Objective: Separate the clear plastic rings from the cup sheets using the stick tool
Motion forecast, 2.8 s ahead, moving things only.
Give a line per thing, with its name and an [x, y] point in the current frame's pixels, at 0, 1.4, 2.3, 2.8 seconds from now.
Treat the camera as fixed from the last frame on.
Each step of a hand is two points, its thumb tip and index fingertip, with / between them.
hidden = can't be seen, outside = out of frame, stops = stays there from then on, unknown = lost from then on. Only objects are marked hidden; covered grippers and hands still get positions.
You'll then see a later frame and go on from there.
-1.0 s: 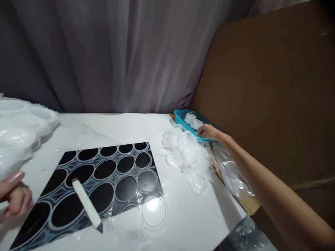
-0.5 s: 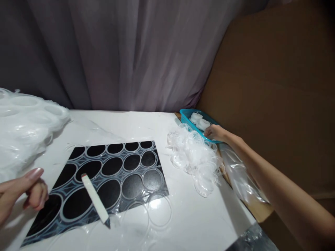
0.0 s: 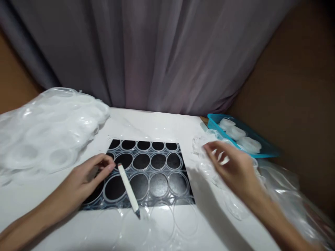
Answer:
white stick tool with dark tip: [129, 190] [215, 158] [167, 172] [172, 169]
right hand: [207, 149]/[207, 148] [204, 164]/[198, 162] [171, 173]/[167, 168] [175, 171]/[172, 170]

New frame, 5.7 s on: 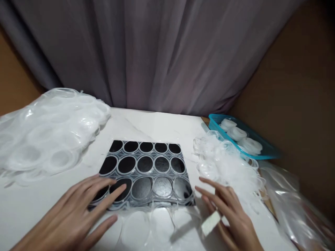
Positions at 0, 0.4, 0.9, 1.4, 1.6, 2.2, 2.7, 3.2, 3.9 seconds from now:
white stick tool with dark tip: [211, 222] [212, 169] [207, 167] [207, 173] [207, 200] [214, 132] [186, 169] [187, 195] [188, 147]
clear plastic sheet of rings: [144, 185] [142, 179] [142, 179] [142, 179] [142, 179] [142, 179] [142, 179] [142, 179] [143, 174]
thin clear plastic loop: hidden hidden hidden hidden hidden hidden [164, 166] [163, 165] [165, 139]
left hand: [118, 207]/[131, 184] [190, 206]/[188, 179] [183, 208]/[188, 186] [189, 211]/[189, 187] [190, 211]/[189, 187] [195, 219]/[188, 185] [172, 205]/[164, 179] [174, 210]/[165, 182] [169, 211]/[164, 180]
right hand: [212, 204]/[197, 186] [202, 158]/[189, 168] [188, 169]/[186, 170] [189, 174]/[182, 174] [191, 180]/[179, 172] [193, 127]/[190, 125] [168, 170]/[167, 172] [171, 182]/[159, 175] [178, 135]/[170, 126]

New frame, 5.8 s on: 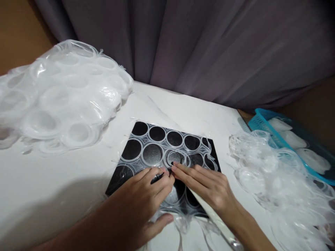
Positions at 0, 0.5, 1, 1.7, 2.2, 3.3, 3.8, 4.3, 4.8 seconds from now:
white stick tool with dark tip: [212, 213] [252, 114] [185, 159] [176, 212] [197, 126] [148, 149] [145, 152] [139, 192] [193, 106]
thin clear plastic loop: [178, 159] [211, 91] hidden hidden hidden hidden hidden hidden hidden
thin clear plastic loop: hidden hidden [151, 152] [151, 156] [175, 103] hidden hidden hidden hidden
thin clear plastic loop: hidden hidden hidden hidden hidden [122, 151] [119, 152] [118, 151] [158, 87]
left hand: [173, 215]/[175, 183] [172, 215]/[178, 181] [171, 216]/[155, 171] [168, 228]/[153, 181] [172, 216]/[154, 173] [166, 218]/[142, 169] [167, 217]/[142, 170] [167, 215]/[141, 171] [160, 211]/[141, 168]
right hand: [191, 180]/[173, 169] [215, 104]/[210, 98] [159, 160]/[152, 156] [160, 180]/[143, 171] [187, 116]/[177, 101] [126, 156]/[128, 158] [126, 160]/[124, 161] [127, 167]/[117, 158] [168, 96]/[164, 90]

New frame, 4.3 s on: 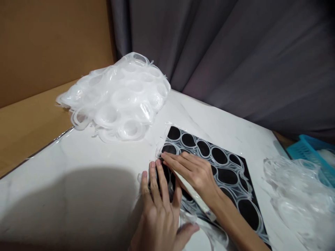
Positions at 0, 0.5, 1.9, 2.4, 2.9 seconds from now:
white stick tool with dark tip: [193, 192] [253, 124] [263, 213] [230, 238] hidden
small bunch of clear rings: hidden hidden [213, 188] [212, 195] [228, 211]
thin clear plastic loop: [165, 150] [211, 100] hidden hidden hidden
left hand: [198, 222]/[176, 173] [189, 217]/[180, 170] [205, 156]/[223, 167] [211, 178]/[223, 182] [221, 190]/[237, 203]
right hand: [173, 166]/[163, 156] [221, 109]/[215, 103] [240, 226]/[220, 190] [240, 206]/[233, 193] [262, 236]/[231, 225]

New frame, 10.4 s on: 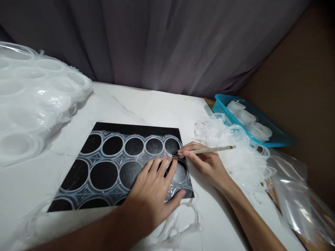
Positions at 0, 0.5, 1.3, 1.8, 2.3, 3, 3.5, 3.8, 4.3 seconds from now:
white stick tool with dark tip: [205, 151] [205, 157] [223, 120] [181, 140] [185, 134] [191, 124] [215, 83] [166, 137] [159, 143]
thin clear plastic loop: hidden hidden hidden [160, 146] [155, 147] [158, 124] [178, 80] hidden hidden
left hand: [183, 190]/[178, 160] [183, 189]/[177, 161] [177, 191]/[176, 160] [155, 184]/[158, 158] [155, 185]/[157, 161] [148, 180]/[155, 163] [144, 189]/[155, 166] [129, 186]/[134, 161] [126, 188]/[134, 162]
right hand: [185, 151]/[179, 156] [184, 158]/[176, 157] [198, 105]/[194, 101] [163, 147]/[163, 148] [163, 160]/[153, 154] [171, 112]/[167, 108] [187, 81]/[186, 83] [144, 137]/[142, 136] [139, 151]/[137, 151]

